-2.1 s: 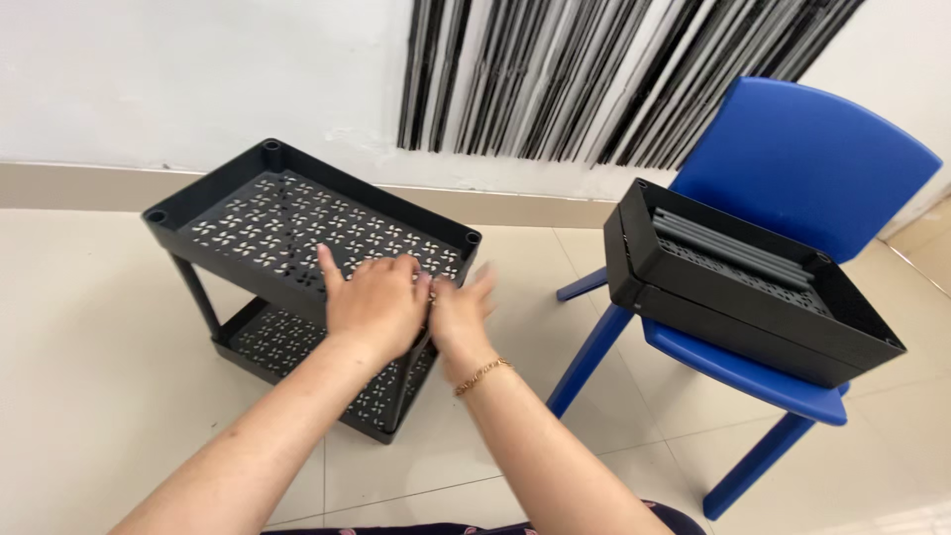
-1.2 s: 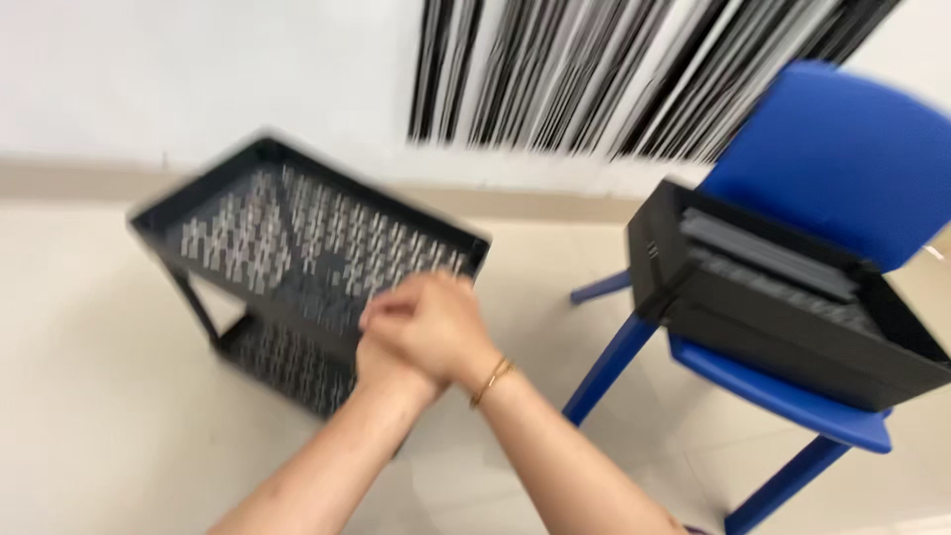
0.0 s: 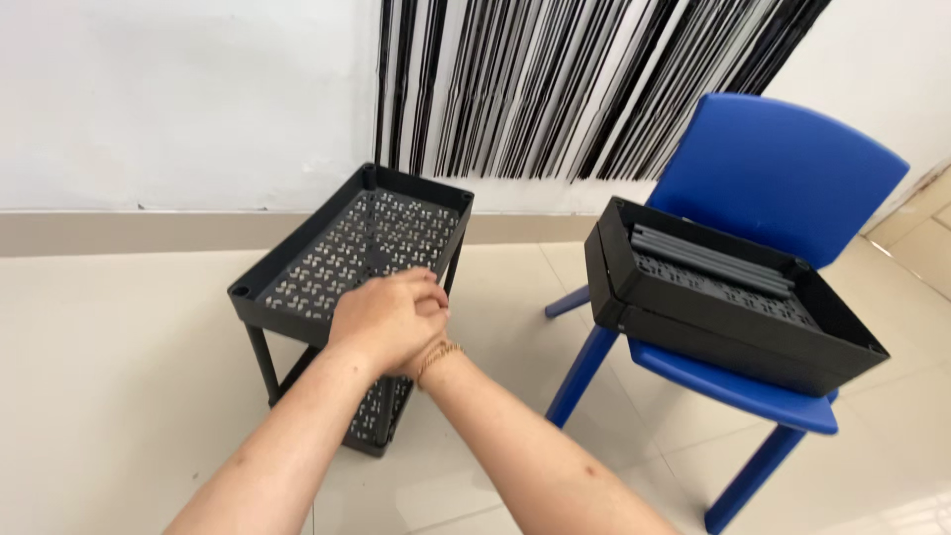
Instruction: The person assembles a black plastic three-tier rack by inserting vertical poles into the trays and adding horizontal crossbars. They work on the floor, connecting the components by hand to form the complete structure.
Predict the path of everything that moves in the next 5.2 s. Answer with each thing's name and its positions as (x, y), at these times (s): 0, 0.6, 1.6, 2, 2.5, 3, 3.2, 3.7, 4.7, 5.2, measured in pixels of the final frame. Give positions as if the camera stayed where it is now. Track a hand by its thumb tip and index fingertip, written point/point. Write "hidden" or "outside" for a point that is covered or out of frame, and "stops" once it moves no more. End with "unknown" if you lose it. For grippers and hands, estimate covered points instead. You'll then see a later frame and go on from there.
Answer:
black two-tier plastic rack: (354, 290) (371, 285) (331, 318) (325, 311) (382, 310) (381, 307) (386, 300) (379, 315) (368, 343) (370, 347)
left hand: (441, 320)/(440, 315) (355, 309)/(345, 285) (465, 314)/(465, 313) (457, 326)/(461, 318) (322, 281)/(326, 273) (340, 351)/(367, 316) (420, 314)/(417, 288) (403, 331)/(400, 308) (240, 319)/(250, 337) (243, 308)/(230, 339)
right hand: (349, 348)/(346, 316) (356, 297)/(343, 312) (393, 364)/(395, 344) (394, 371)/(400, 356) (355, 289)/(357, 283) (424, 343)/(427, 331) (414, 324)/(404, 298) (388, 333)/(382, 315) (489, 287)/(500, 268) (489, 290)/(502, 271)

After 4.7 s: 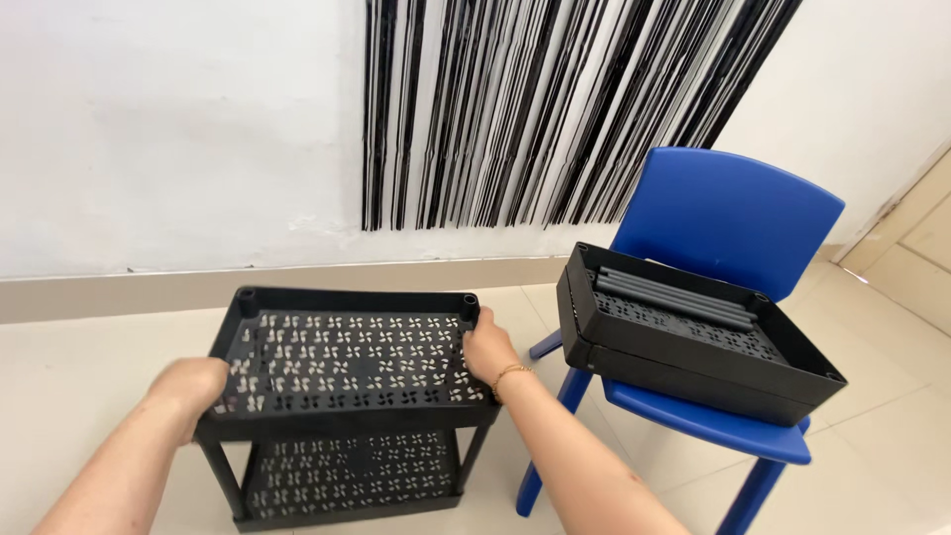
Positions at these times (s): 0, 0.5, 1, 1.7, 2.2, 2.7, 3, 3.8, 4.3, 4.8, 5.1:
black two-tier plastic rack: (354, 394) (356, 398) (365, 387) (434, 369) (434, 369) (434, 369) (434, 369) (382, 410) (388, 407) (379, 413) (381, 411)
black plastic pole: hidden hidden hidden (691, 302) (688, 331) (660, 182) (408, 226) (182, 332) (157, 360) (112, 383) (148, 365)
left hand: (226, 378)/(236, 395) (229, 367)/(216, 398) (270, 332)/(243, 310) (644, 306)/(649, 266) (637, 324)/(647, 313) (629, 255)/(617, 235) (393, 326)/(388, 295) (251, 415)/(237, 390) (254, 419)/(241, 409) (251, 429)/(224, 412) (241, 422)/(234, 414)
right hand: (470, 333)/(481, 313) (469, 337)/(481, 317) (470, 326)/(488, 277) (732, 339)/(735, 295) (718, 352)/(722, 334) (744, 218)/(706, 206) (412, 215)/(398, 202) (173, 300)/(220, 344) (151, 291)/(194, 334) (131, 329)/(215, 345) (154, 319)/(212, 352)

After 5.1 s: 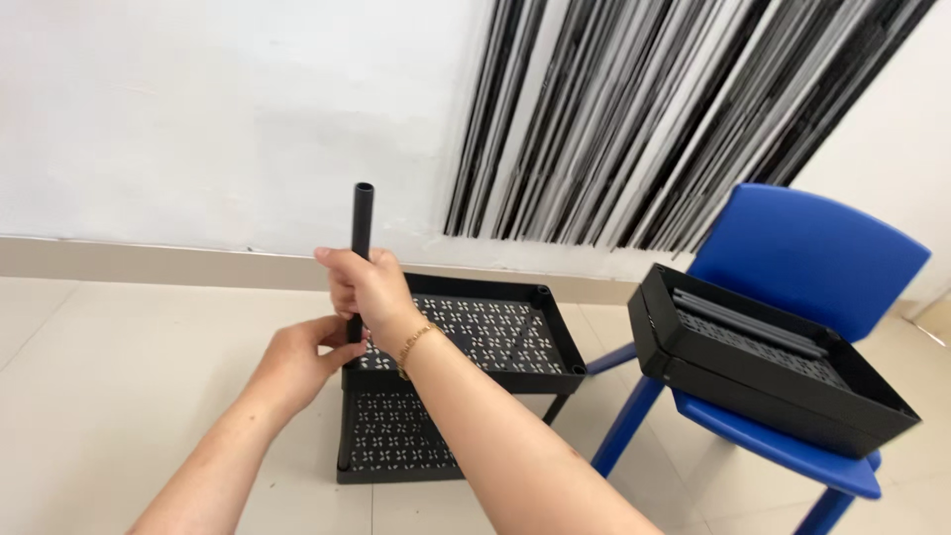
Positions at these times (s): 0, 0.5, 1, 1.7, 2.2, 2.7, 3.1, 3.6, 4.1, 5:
black two-tier plastic rack: (453, 372) (441, 383) (432, 350) (432, 350) (432, 350) (431, 367) (416, 351) (424, 346) (432, 344) (435, 347)
black plastic pole: (360, 267) (392, 200) stops
black plastic pole: hidden hidden (741, 323) (755, 316) (701, 234) (600, 247) (564, 282) (554, 290) (513, 294) (489, 298)
left hand: (358, 350)/(351, 345) (373, 405)/(337, 400) (718, 321)/(709, 303) (718, 314)/(733, 268) (694, 231)/(687, 215) (526, 390)/(503, 369) (453, 372)/(423, 375) (495, 416)/(465, 398) (467, 413)/(447, 388) (485, 368)/(481, 368)
right hand: (326, 251)/(362, 282) (426, 309)/(427, 264) (757, 348)/(757, 321) (785, 318)/(781, 310) (737, 277)/(713, 276) (608, 275)/(580, 266) (579, 297)/(563, 284) (556, 271)/(542, 272) (514, 266)/(506, 293) (469, 293)/(483, 322)

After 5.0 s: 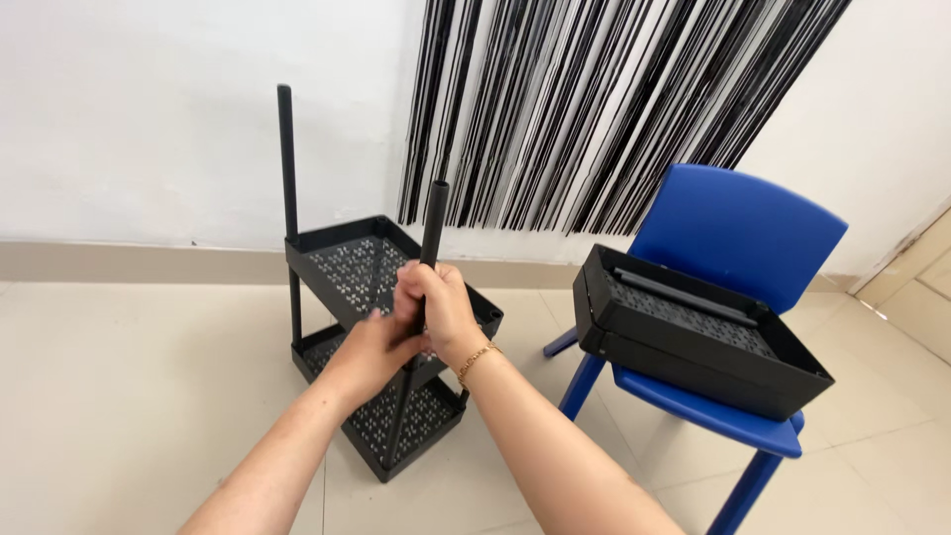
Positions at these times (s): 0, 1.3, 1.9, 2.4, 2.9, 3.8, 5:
black two-tier plastic rack: (383, 327) (383, 315) (372, 316) (373, 313) (367, 321) (355, 319) (396, 317)
black plastic pole: (425, 270) (441, 260) (425, 270) (430, 260) (434, 274) (444, 264) (343, 238)
left hand: (428, 341)/(426, 342) (445, 301)/(452, 306) (444, 310)/(431, 318) (434, 289)/(442, 291) (449, 302)/(439, 323) (441, 292)/(436, 315) (368, 275)/(346, 303)
right hand: (406, 267)/(420, 294) (409, 202)/(432, 234) (400, 211)/(439, 249) (406, 216)/(447, 249) (416, 203)/(430, 240) (418, 202)/(457, 239) (392, 347)/(410, 344)

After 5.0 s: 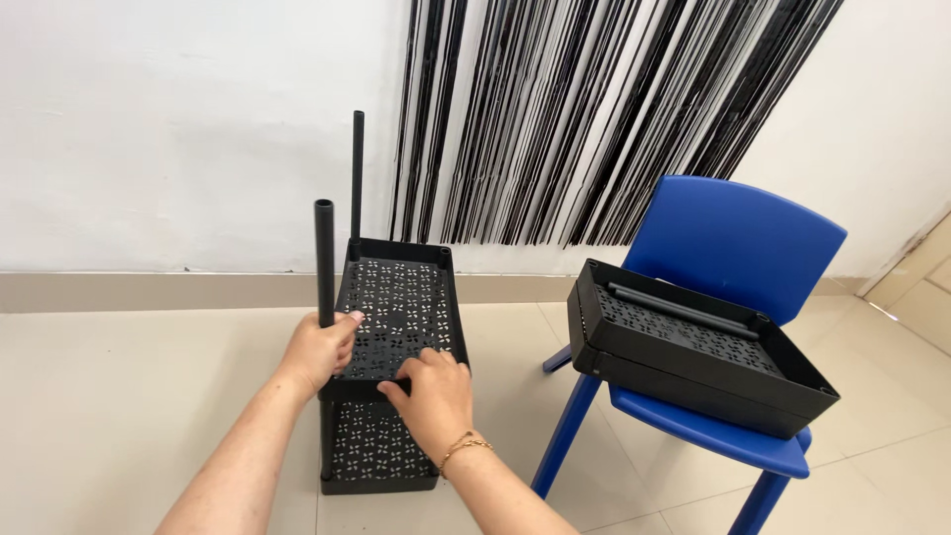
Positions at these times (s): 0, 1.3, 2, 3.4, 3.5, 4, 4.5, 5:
black two-tier plastic rack: (389, 354) (490, 306) (490, 306) (385, 353) (385, 354) (376, 351) (377, 362) (379, 364)
black plastic pole: (325, 285) hidden hidden (324, 194) stops
black plastic pole: hidden (709, 308) (730, 333) (482, 297) (480, 298) (471, 299) (474, 315) (201, 219)
left hand: (359, 312)/(336, 343) (674, 334)/(661, 294) (680, 324)/(681, 291) (459, 383)/(457, 371) (459, 382)/(458, 370) (460, 393)/(441, 382) (472, 388)/(447, 371) (323, 417)/(316, 394)
right hand: (384, 388)/(403, 383) (706, 358)/(708, 318) (731, 361)/(725, 340) (468, 268)/(485, 300) (464, 267)/(482, 301) (452, 290)/(482, 316) (452, 261)/(470, 298) (533, 316)/(523, 299)

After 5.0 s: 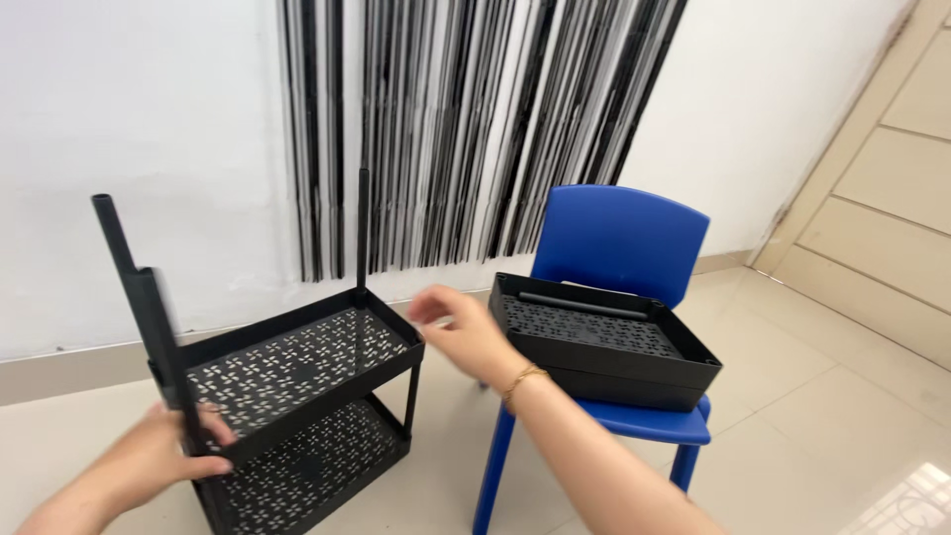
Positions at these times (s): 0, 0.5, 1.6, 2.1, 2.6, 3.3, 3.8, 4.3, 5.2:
black two-tier plastic rack: (297, 401) (292, 360) (292, 360) (271, 395) (243, 402) (256, 409) (256, 412) (252, 408) (242, 408)
black plastic pole: (582, 306) (571, 295) (562, 310) (460, 233) (378, 312) (331, 341) (320, 340) (331, 341) (342, 346)
left hand: (229, 469)/(222, 446) (532, 317)/(506, 316) (533, 260)/(544, 250) (423, 386)/(401, 367) (336, 446)/(313, 432) (335, 458)/(316, 441) (339, 432)/(341, 414) (348, 404)/(348, 394) (364, 437)/(340, 422)
right hand: (423, 330)/(411, 315) (608, 312)/(604, 302) (615, 320)/(609, 311) (509, 279)/(493, 259) (369, 311)/(380, 326) (298, 377)/(329, 392) (294, 291)/(300, 308) (307, 299)/(350, 317) (313, 249)/(337, 302)

